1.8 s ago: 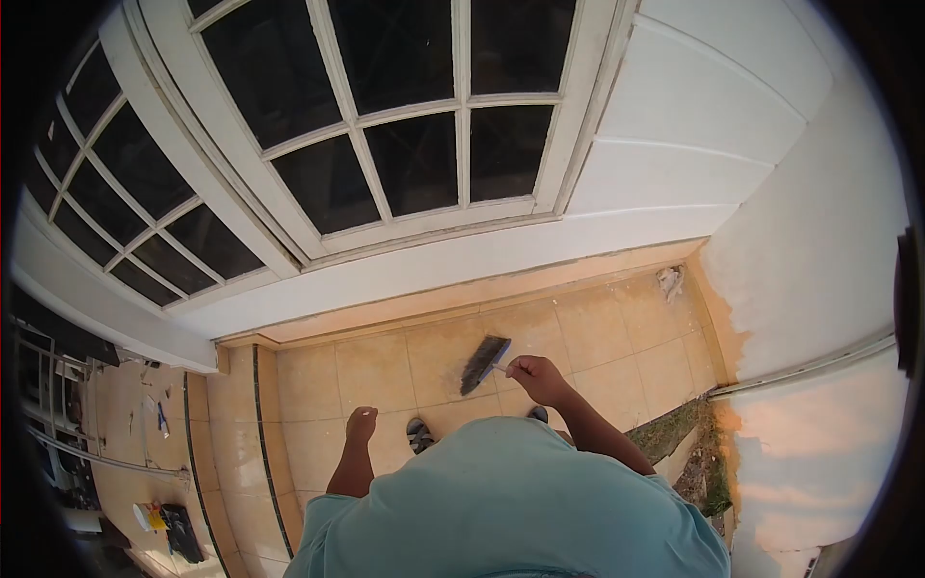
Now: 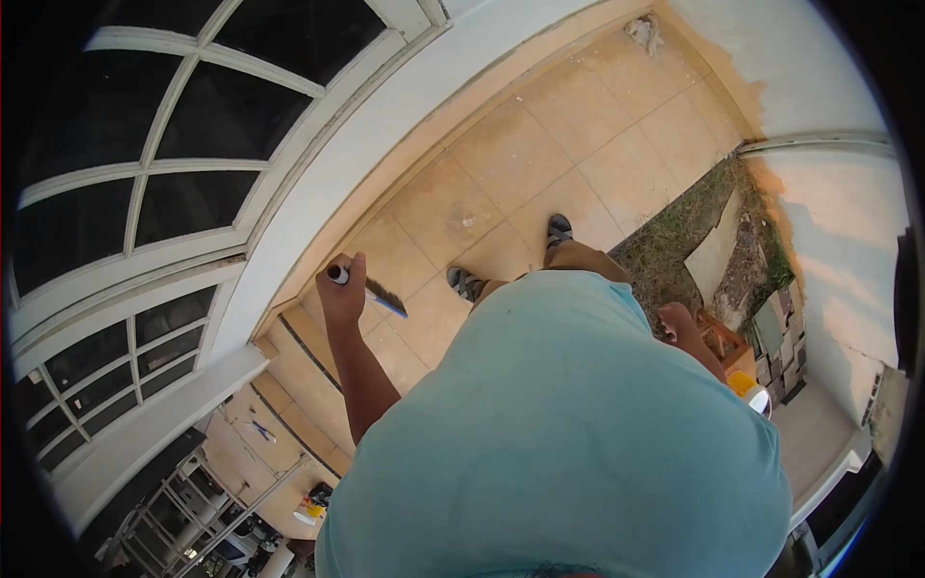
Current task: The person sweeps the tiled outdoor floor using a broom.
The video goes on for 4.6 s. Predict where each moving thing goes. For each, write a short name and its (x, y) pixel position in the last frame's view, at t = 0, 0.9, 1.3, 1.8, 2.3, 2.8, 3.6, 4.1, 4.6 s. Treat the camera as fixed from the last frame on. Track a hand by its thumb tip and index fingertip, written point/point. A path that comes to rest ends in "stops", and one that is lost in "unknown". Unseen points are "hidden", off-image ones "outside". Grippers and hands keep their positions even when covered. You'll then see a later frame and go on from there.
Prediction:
broom with blue head and silver handle: (379, 293) (362, 388) (312, 449) (274, 427) (229, 411) (236, 396) (259, 419) (270, 436) (257, 453)
left hand: (353, 256)/(344, 283) (310, 540)/(314, 526) (321, 418)/(321, 432) (280, 369)/(268, 375) (256, 367)/(248, 364) (262, 364)/(262, 360) (302, 378)/(302, 374) (304, 394)/(303, 392) (272, 418)/(269, 413)
right hand: (666, 320)/(663, 314) (523, 208)/(525, 200) (406, 276)/(405, 265) (258, 412)/(251, 405) (205, 419)/(198, 414) (230, 415)/(227, 412) (255, 436)/(250, 438) (280, 434)/(276, 433) (230, 448)/(224, 438)

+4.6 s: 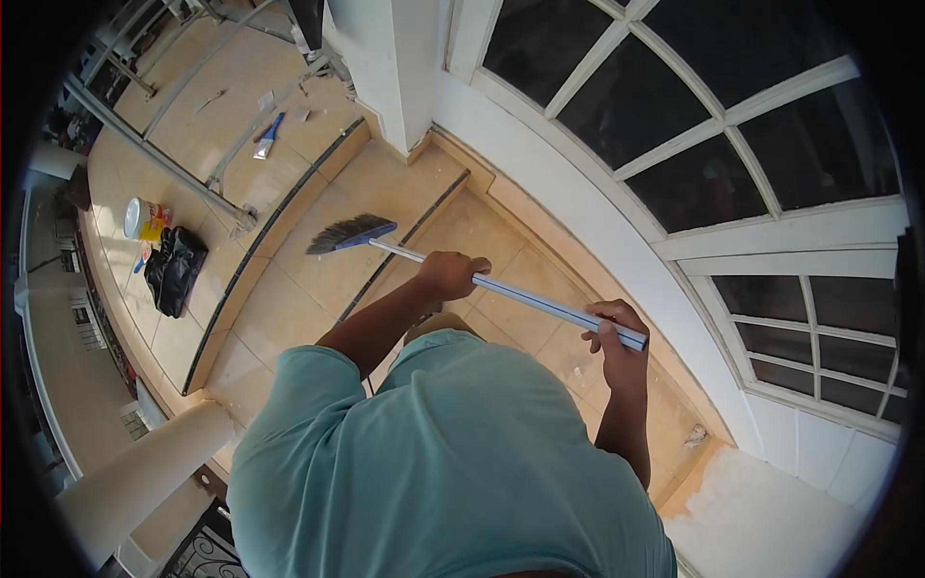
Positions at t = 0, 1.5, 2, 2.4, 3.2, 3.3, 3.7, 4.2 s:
broom with blue head and silver handle: (405, 253) (567, 343) (471, 246) (505, 244) (516, 255) (516, 260) (514, 244) (549, 285)
left hand: (470, 275)/(478, 270) (571, 354)/(568, 340) (486, 268)/(477, 255) (535, 294)/(532, 292) (529, 302)/(521, 294) (529, 303)/(521, 295) (529, 287)/(521, 278) (563, 335)/(562, 328)
right hand: (587, 323)/(596, 300) (656, 446)/(659, 441) (567, 358)/(565, 346) (611, 379)/(612, 360) (589, 380)/(592, 360) (590, 378)/(593, 358) (576, 336)/(578, 320) (587, 362)/(589, 348)

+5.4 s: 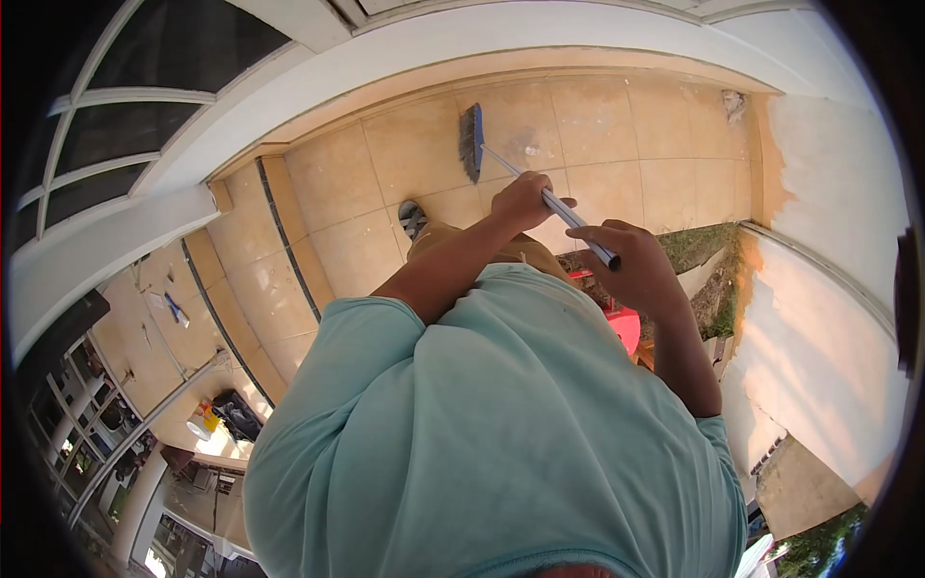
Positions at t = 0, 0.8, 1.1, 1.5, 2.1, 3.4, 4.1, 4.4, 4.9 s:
broom with blue head and silver handle: (506, 165) (545, 140) (670, 138) (701, 140) (729, 131) (797, 140) (807, 156) (796, 154) (828, 146)
left hand: (573, 206)/(545, 197) (582, 180)/(561, 172) (684, 187)/(668, 173) (701, 194)/(686, 178) (745, 171)/(729, 165) (805, 169)/(792, 165) (804, 180)/(793, 176) (792, 173)/(784, 170) (827, 166)/(818, 162)
right hand: (582, 258)/(574, 239) (631, 207)/(629, 206) (742, 204)/(736, 202) (765, 222)/(763, 210) (789, 184)/(786, 180) (835, 185)/(833, 181) (842, 205)/(842, 200) (831, 192)/(830, 188) (851, 183)/(850, 178)

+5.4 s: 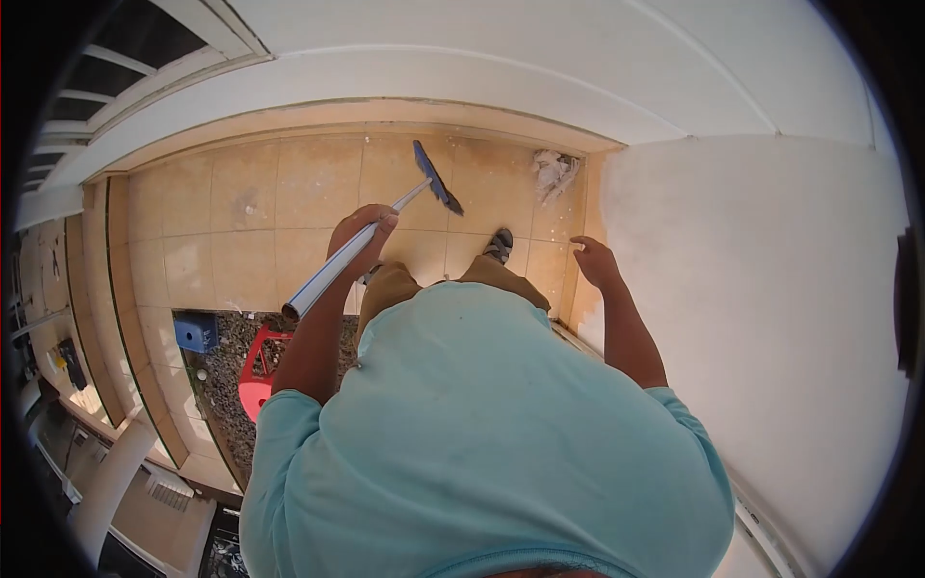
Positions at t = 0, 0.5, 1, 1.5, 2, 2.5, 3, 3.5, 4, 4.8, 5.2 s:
broom with blue head and silver handle: (408, 198) (186, 292) (140, 397) (163, 446) (123, 431) (94, 441) (99, 461) (94, 455) (107, 472) (137, 528) (145, 527)
left hand: (398, 217)/(395, 219) (178, 293)/(188, 300) (137, 492)/(151, 479) (152, 506)/(159, 497) (116, 495)/(127, 490) (89, 502)/(101, 498) (100, 504)/(107, 498) (88, 506)/(94, 499) (97, 508)/(108, 504) (140, 538)/(142, 531) (144, 526)/(145, 528)
right hand: (577, 258)/(574, 244) (503, 231)/(500, 226) (255, 137)/(259, 136) (88, 240)/(87, 244) (63, 260)/(60, 259) (40, 295)/(46, 298) (105, 214)/(111, 205) (65, 281)/(68, 278) (76, 380)/(80, 379) (98, 400)/(99, 395) (125, 529)/(134, 540)

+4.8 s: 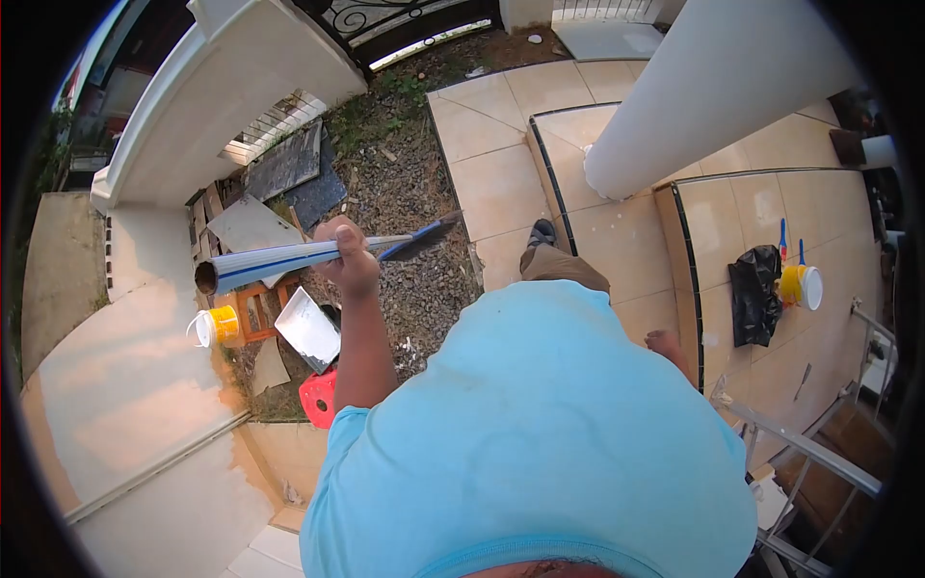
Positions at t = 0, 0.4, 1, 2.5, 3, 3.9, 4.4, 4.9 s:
broom with blue head and silver handle: (379, 241) (431, 145) (361, 25) outside outside outside outside outside
left hand: (341, 226)/(350, 249) (456, 120)/(435, 135) (431, 45)/(422, 44) outside outside outside outside outside
right hand: (645, 338)/(646, 336) (523, 96)/(488, 41) outside outside outside outside outside outside

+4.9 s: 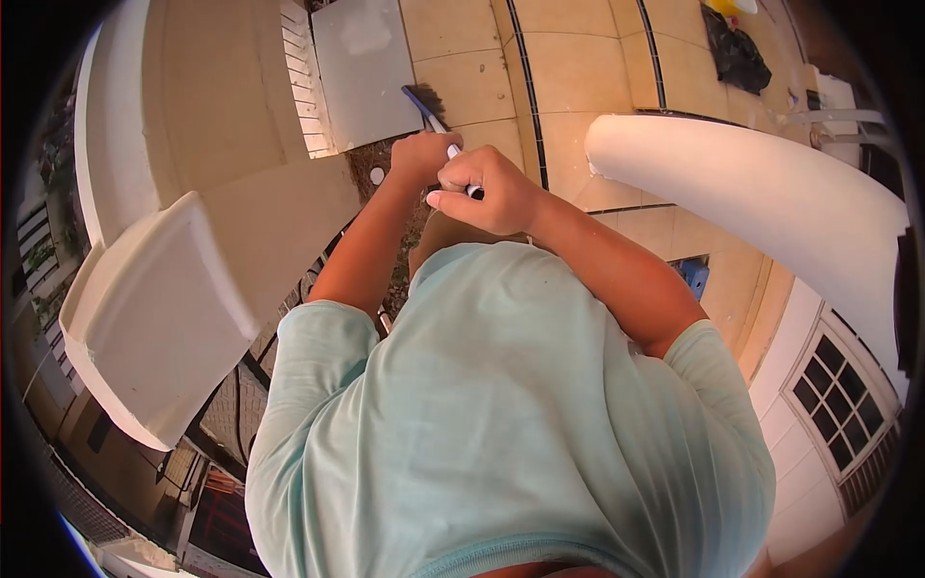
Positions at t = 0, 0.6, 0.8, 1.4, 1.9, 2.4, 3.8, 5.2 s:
broom with blue head and silver handle: (438, 126) (448, 86) (404, 131) (533, 188) (540, 286) hidden (554, 78) (580, 297)
left hand: (457, 166)/(457, 153) (482, 125)/(487, 115) (450, 162)/(451, 150) (533, 213)/(532, 197) (518, 270)/(515, 260) (529, 293)/(518, 271) (540, 130)/(550, 117) (547, 328)/(547, 320)
right hand: (442, 197)/(483, 192) (452, 164)/(485, 167) (425, 180)/(465, 186) (543, 289)/(573, 288) (576, 301)/(585, 310) (601, 405)/(606, 384) (608, 184)/(622, 204) (607, 394)/(593, 396)

